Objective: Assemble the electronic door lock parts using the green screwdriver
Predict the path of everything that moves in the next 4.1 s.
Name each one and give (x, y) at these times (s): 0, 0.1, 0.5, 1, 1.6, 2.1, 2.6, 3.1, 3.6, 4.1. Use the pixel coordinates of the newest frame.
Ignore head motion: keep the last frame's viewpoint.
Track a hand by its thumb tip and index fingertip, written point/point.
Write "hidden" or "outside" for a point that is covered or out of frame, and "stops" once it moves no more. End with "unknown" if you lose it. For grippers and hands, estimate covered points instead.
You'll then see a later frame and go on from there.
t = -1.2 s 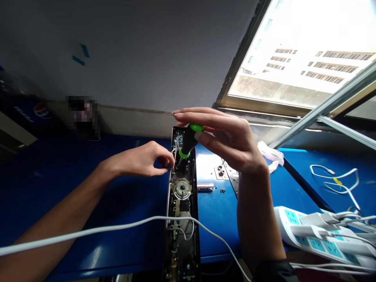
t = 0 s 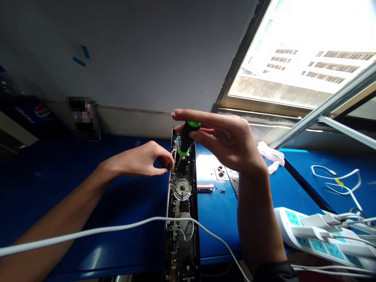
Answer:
green and black screwdriver: (187, 139) (188, 140) (189, 140) (186, 141) (188, 140) (186, 144) (188, 147) (225, 135) (218, 149) (231, 135)
left hand: (166, 169)/(174, 172) (166, 170)/(174, 172) (167, 169)/(174, 172) (167, 169)/(175, 172) (166, 169)/(173, 172) (167, 170)/(172, 172) (172, 178)/(171, 172) (170, 169)/(177, 172) (196, 170)/(205, 171) (179, 163)/(196, 164)
right hand: (194, 135)/(174, 119) (189, 141)/(178, 124) (186, 144)/(175, 125) (189, 138)/(173, 120) (185, 145)/(173, 125) (183, 154)/(171, 133) (185, 159)/(175, 142) (212, 143)/(213, 122) (213, 151)/(212, 142) (225, 131)/(224, 118)

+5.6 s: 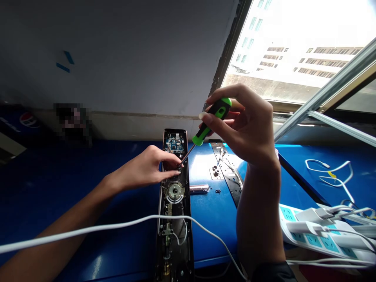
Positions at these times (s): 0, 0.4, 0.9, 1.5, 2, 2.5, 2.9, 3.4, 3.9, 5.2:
green and black screwdriver: (209, 123) (208, 124) (210, 122) (210, 120) (203, 135) (190, 139) (188, 141) (184, 142) (185, 142) (188, 141)
left hand: (179, 174)/(185, 168) (179, 174)/(186, 169) (180, 175)/(187, 168) (181, 171)/(187, 162) (175, 163)/(179, 162) (175, 167)/(179, 167) (174, 167)/(180, 167) (173, 167)/(177, 166) (170, 167)/(168, 166) (169, 164)/(173, 158)
right hand: (202, 119)/(204, 103) (201, 119)/(204, 103) (203, 116)/(209, 99) (203, 127)/(205, 93) (195, 148)/(197, 124) (186, 150)/(180, 133) (185, 152)/(176, 135) (181, 143)/(161, 121) (190, 139)/(169, 123) (195, 136)/(179, 120)

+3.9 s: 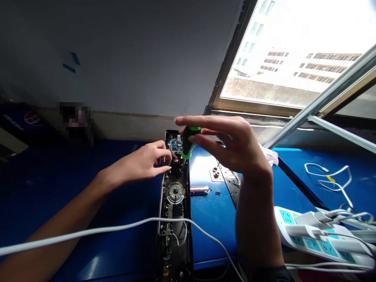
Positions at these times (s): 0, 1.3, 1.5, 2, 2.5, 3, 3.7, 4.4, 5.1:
green and black screwdriver: (189, 143) (192, 142) (194, 143) (192, 139) (190, 139) (192, 141) (189, 141) (190, 140) (199, 139)
left hand: (172, 168)/(169, 166) (171, 165)/(174, 159) (171, 164)/(176, 156) (173, 163)/(180, 156) (173, 162)/(179, 157) (173, 163)/(180, 157) (174, 165)/(180, 158) (173, 165)/(180, 154) (173, 164)/(180, 152)
right hand: (193, 141)/(174, 125) (198, 138)/(183, 122) (194, 140)/(184, 125) (196, 135)/(182, 121) (193, 136)/(179, 121) (190, 139)/(180, 126) (185, 145)/(175, 128) (186, 149)/(182, 135) (192, 145)/(190, 132)

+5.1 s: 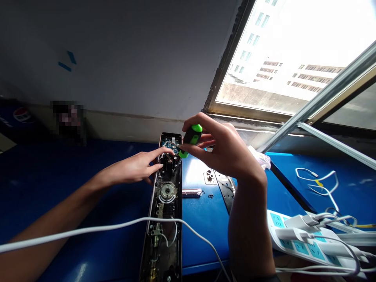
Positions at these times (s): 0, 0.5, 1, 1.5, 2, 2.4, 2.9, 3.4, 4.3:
green and black screwdriver: (189, 141) (189, 139) (207, 140) (199, 184) (194, 192) stops
open electronic door lock body: (167, 204) (164, 197) (170, 187) stops
left hand: (166, 166)/(174, 154) (163, 160)/(169, 148) (168, 152)/(170, 141) (170, 153)/(171, 137) (190, 173)/(194, 171) (203, 176)/(205, 177) (198, 174)/(202, 175) (163, 162)/(170, 157) (160, 168)/(168, 166)
right hand: (183, 147)/(182, 134) (183, 146)/(182, 132) (202, 138)/(204, 133) (196, 184)/(191, 178) (191, 189)/(188, 183) (215, 179)/(211, 173) (208, 178)/(210, 176) (182, 175)/(178, 175) (180, 170)/(180, 170)

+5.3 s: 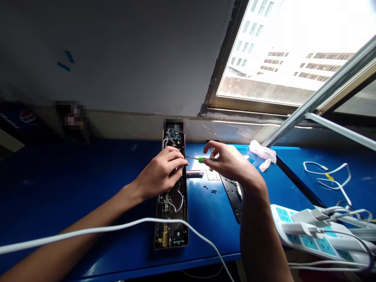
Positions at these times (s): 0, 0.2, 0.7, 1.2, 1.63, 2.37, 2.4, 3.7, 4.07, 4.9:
green and black screwdriver: (207, 161) (216, 145) (222, 152) (226, 156) (226, 155) (223, 148) (224, 146) (183, 143) (176, 149) (162, 164)
left hand: (183, 166)/(190, 167) (190, 166)/(196, 166) (199, 180)/(201, 187) (200, 185)/(199, 192) (201, 186)/(197, 192) (190, 178)/(201, 174) (189, 179)/(200, 173) (166, 183)/(166, 186) (166, 183)/(166, 188) (166, 190)/(169, 183)
right hand: (204, 160)/(204, 156) (210, 147)/(212, 141) (219, 154)/(218, 150) (222, 158)/(223, 154) (221, 159)/(221, 154) (214, 148)/(215, 141) (214, 146)/(214, 138) (174, 145)/(175, 130) (160, 157)/(168, 138) (155, 176)/(148, 161)

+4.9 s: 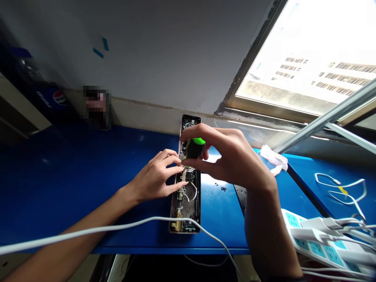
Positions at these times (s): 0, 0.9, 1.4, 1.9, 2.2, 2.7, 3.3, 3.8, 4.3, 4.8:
green and black screwdriver: (194, 150) (195, 153) (197, 154) (196, 154) (195, 153) (196, 155) (190, 155) (190, 155) (235, 147) (226, 151)
left hand: (183, 179)/(185, 173) (170, 166)/(177, 168) (172, 168)/(179, 169) (172, 167)/(178, 168) (172, 168)/(179, 168) (173, 168)/(180, 168) (173, 168)/(178, 170) (174, 169)/(180, 170) (184, 170)/(193, 168) (210, 181)/(217, 179)
right hand: (185, 161)/(180, 146) (190, 157)/(187, 137) (203, 153)/(190, 133) (194, 157)/(189, 137) (197, 153)/(188, 134) (190, 161)/(188, 139) (188, 160)/(181, 138) (185, 166)/(179, 142) (224, 151)/(235, 125) (223, 156)/(219, 140)

